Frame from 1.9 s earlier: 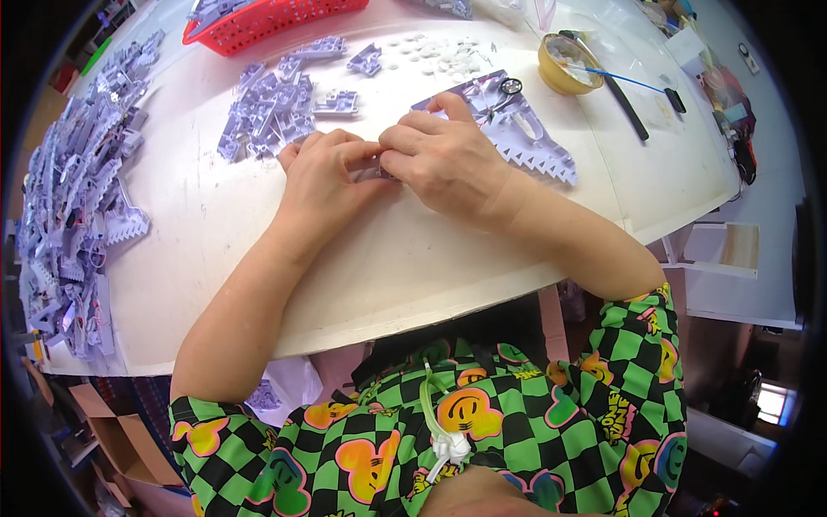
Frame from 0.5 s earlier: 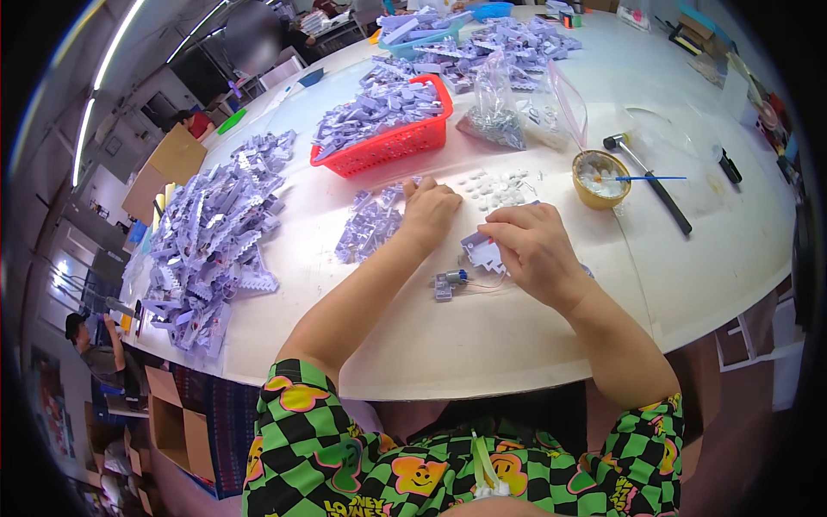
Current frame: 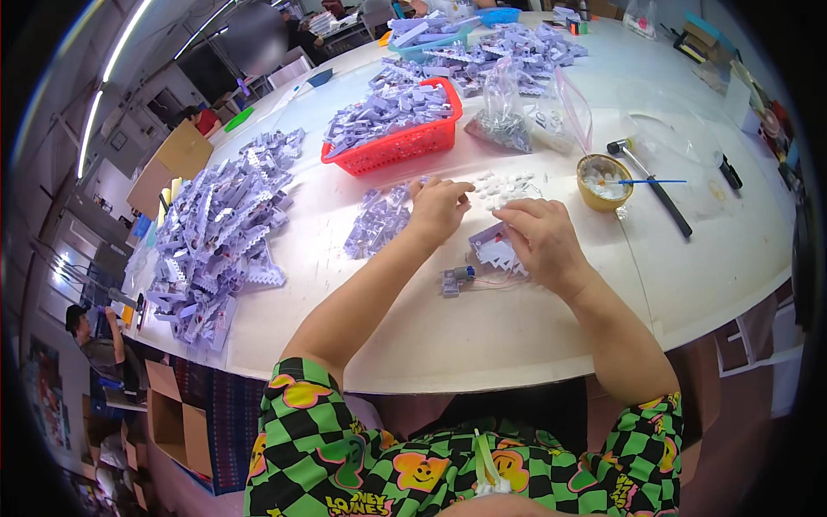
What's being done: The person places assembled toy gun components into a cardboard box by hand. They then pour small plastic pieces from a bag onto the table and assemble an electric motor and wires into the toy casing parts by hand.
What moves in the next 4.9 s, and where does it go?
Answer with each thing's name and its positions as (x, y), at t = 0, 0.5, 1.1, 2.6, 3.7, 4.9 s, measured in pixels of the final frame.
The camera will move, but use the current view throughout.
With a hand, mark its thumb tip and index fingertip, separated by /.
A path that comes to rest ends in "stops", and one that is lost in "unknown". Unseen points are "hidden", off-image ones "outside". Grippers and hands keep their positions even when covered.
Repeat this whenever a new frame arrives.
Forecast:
left hand: (466, 207)/(471, 193) (471, 252)/(471, 225) (457, 274)/(457, 238) (440, 279)/(438, 254) (633, 335)/(645, 330) (439, 434)/(459, 440)
right hand: (512, 231)/(501, 220) (488, 260)/(485, 254) (483, 269)/(478, 257) (509, 309)/(496, 308) (601, 454)/(600, 453) (612, 433)/(626, 438)

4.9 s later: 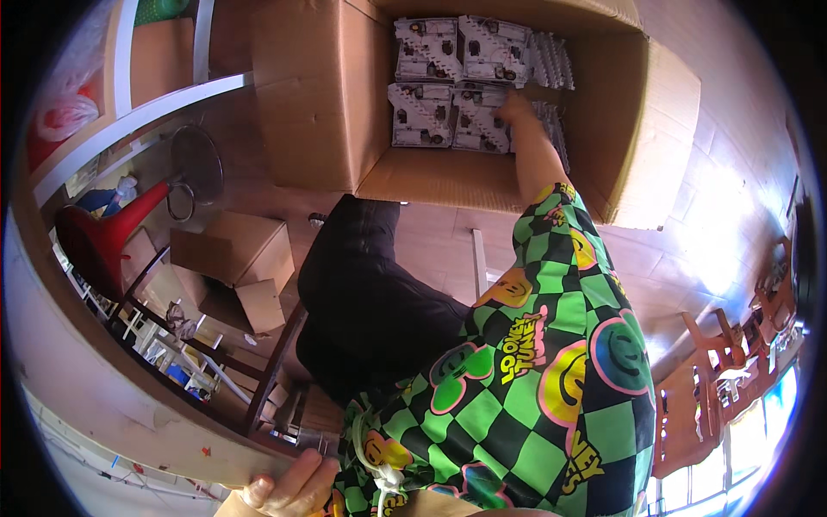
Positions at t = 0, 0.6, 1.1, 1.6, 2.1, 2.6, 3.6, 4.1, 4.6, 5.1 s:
lavender toy gun casing half: (180, 282) (180, 282) (180, 282) (190, 321) (165, 309) (169, 376) stops
small motor with lavender gearbox housing: hidden hidden (217, 410) (217, 410) (217, 410) (217, 410) (215, 359) (202, 377) stops
lavender toy gun casing half: hidden (490, 89) (498, 49) (301, 96) (246, 262) (231, 291) (238, 296) (226, 321) stops
small grey motor with blue cap and wires: hidden hidden hidden (237, 95) (214, 271) (213, 303) (227, 306) (213, 326) (211, 332) (205, 334)
left hand: (312, 473)/(321, 461) (306, 372)/(318, 351) (327, 223)/(334, 193) (224, 293)/(204, 278) (194, 292)/(182, 276) (216, 334)/(206, 322) (238, 348)/(213, 343) (227, 352)/(214, 343) stops
right hand: (507, 113)/(522, 96) (497, 108)/(504, 97) (528, 26)/(505, 23) (289, 41)/(271, 61) (190, 246)/(210, 241) (193, 285)/(198, 259) (201, 284)/(185, 281) (200, 320)/(194, 320) (217, 326)/(200, 329) (208, 333)/(205, 321)

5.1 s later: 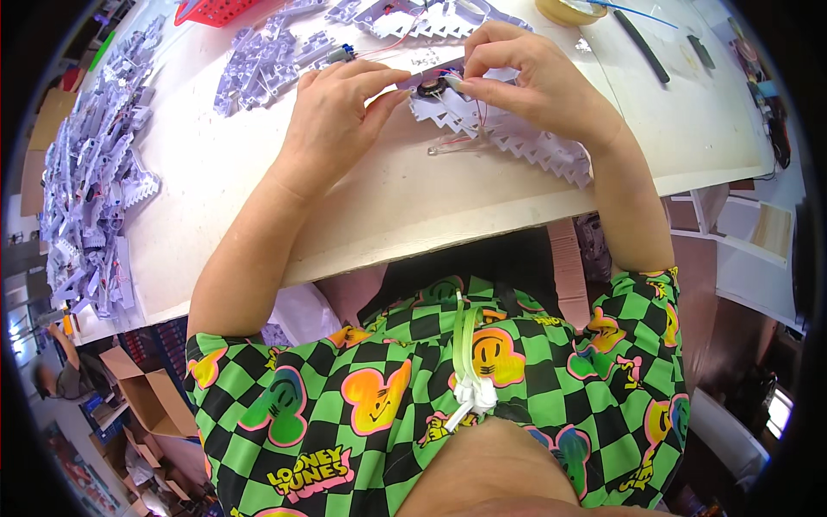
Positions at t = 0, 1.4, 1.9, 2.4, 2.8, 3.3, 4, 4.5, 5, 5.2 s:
lavender toy gun casing half: (498, 121) (491, 123) (508, 121) (493, 130) (478, 128) (478, 128) (497, 92) (525, 126) stops
small grey motor with blue cap and wires: (452, 80) (448, 84) (451, 88) (438, 78) (448, 61) (416, 82) (329, 91) (334, 102) (332, 111) (337, 114)
left hand: (401, 96)/(406, 75) (414, 109)/(429, 97) (417, 97)/(430, 79) (419, 89)/(428, 83) (390, 73)/(391, 35) (415, 92)/(411, 32) (345, 98)/(342, 78) (348, 107)/(347, 85) (345, 128)/(342, 95) (351, 130)/(350, 96)
right hand: (468, 90)/(476, 85) (469, 90)/(464, 78) (490, 80)/(481, 68) (459, 91)/(456, 69) (459, 80)/(449, 53) (438, 83)/(425, 70) (474, 41)/(467, 37) (451, 95)/(444, 80) (455, 98)/(456, 86) (450, 87)/(452, 86)

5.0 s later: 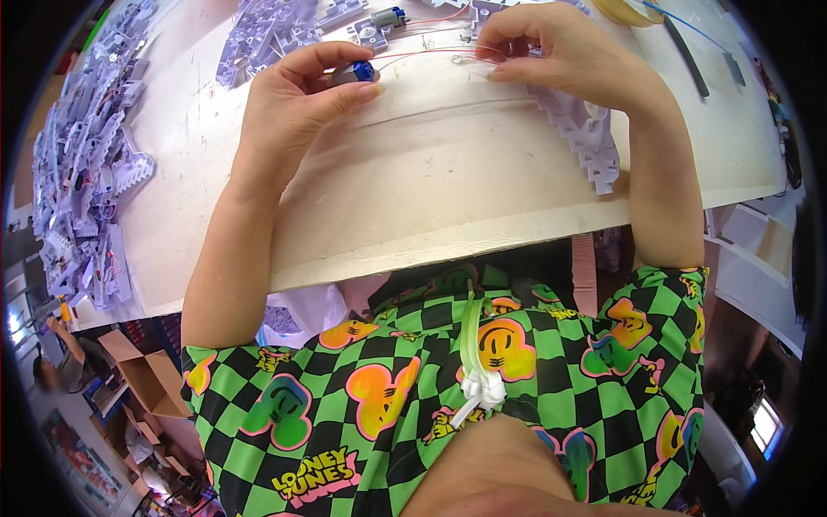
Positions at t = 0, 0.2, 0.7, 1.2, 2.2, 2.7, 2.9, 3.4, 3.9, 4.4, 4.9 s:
small grey motor with blue cap and wires: (354, 74) (361, 77) (353, 75) (352, 67) (347, 65) (364, 93) (363, 84) (378, 84) (385, 78) (400, 81) (395, 77)
left hand: (369, 93)/(366, 57) (377, 96)/(376, 58) (367, 90)/(366, 55) (367, 85)/(366, 54) (360, 79)/(358, 49) (362, 65)/(376, 62) (373, 78)/(385, 63) (366, 66)/(392, 67) (357, 72)/(391, 54) (374, 68)/(407, 58) (372, 74)/(401, 57)
right hand: (500, 71)/(498, 58) (497, 58)/(494, 57) (501, 59)/(498, 59) (507, 61)/(508, 62) (487, 64)/(484, 58) (479, 56)/(478, 51) (479, 54)/(480, 52) (470, 68)/(465, 61) (473, 52)/(471, 53) (461, 78)/(452, 64) (461, 89)/(458, 77)

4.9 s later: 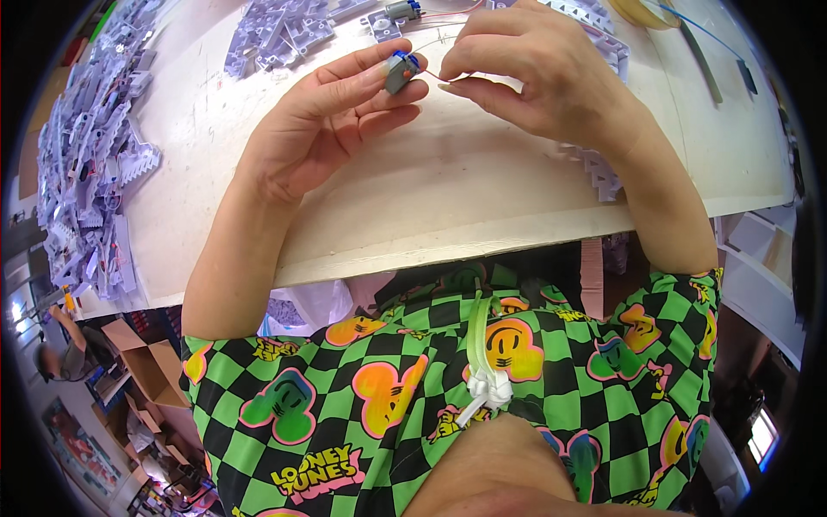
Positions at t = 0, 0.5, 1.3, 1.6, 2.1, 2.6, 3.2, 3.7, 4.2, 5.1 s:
small grey motor with blue cap and wires: (401, 71) (415, 73) (421, 84) (423, 84) (421, 86) (423, 82) (431, 83) (441, 96) (432, 88) (431, 81)
left hand: (376, 67)/(407, 51) (396, 72)/(419, 52) (406, 82)/(425, 57) (400, 78)/(427, 61) (407, 89)/(428, 71) (412, 84)/(426, 61) (419, 88)/(432, 62) (418, 89)/(450, 79) (416, 87)/(440, 71) (418, 83)/(432, 61)
right hand: (467, 83)/(464, 71) (455, 77)/(448, 53) (445, 74)/(442, 66) (452, 52)/(445, 46) (472, 42)/(455, 31) (474, 59)/(471, 54) (463, 82)/(459, 65) (470, 72)/(467, 65) (472, 73)/(467, 53) (454, 72)/(465, 63)

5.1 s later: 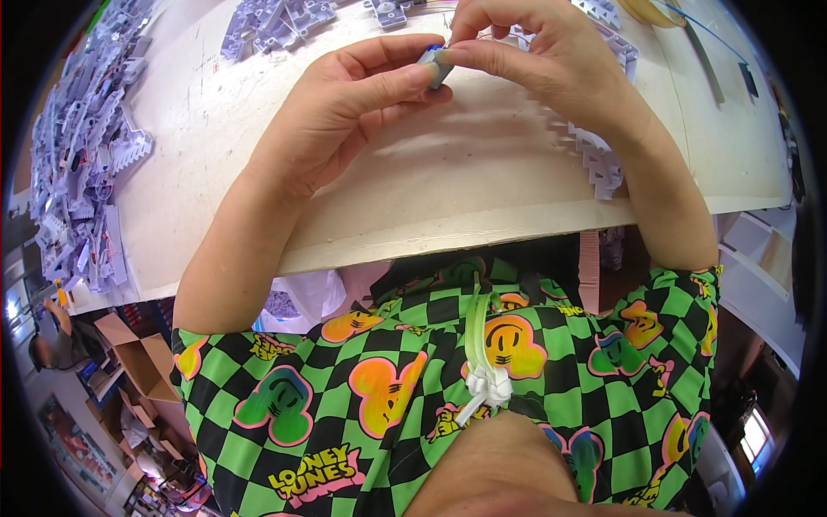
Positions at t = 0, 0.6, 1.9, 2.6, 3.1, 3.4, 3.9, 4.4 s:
small grey motor with blue cap and wires: (435, 66) (436, 65) hidden (447, 84) (435, 72) (430, 75) (431, 85) (431, 91)
left hand: (423, 67)/(437, 47) (413, 54)/(441, 47) unknown
right hand: (461, 57)/(472, 49) (467, 43)/(466, 43) (509, 39)/(471, 29) (469, 64)/(476, 65) (497, 30)/(480, 26) (521, 44)/(468, 45) (515, 54)/(467, 40) (509, 53)/(466, 50)

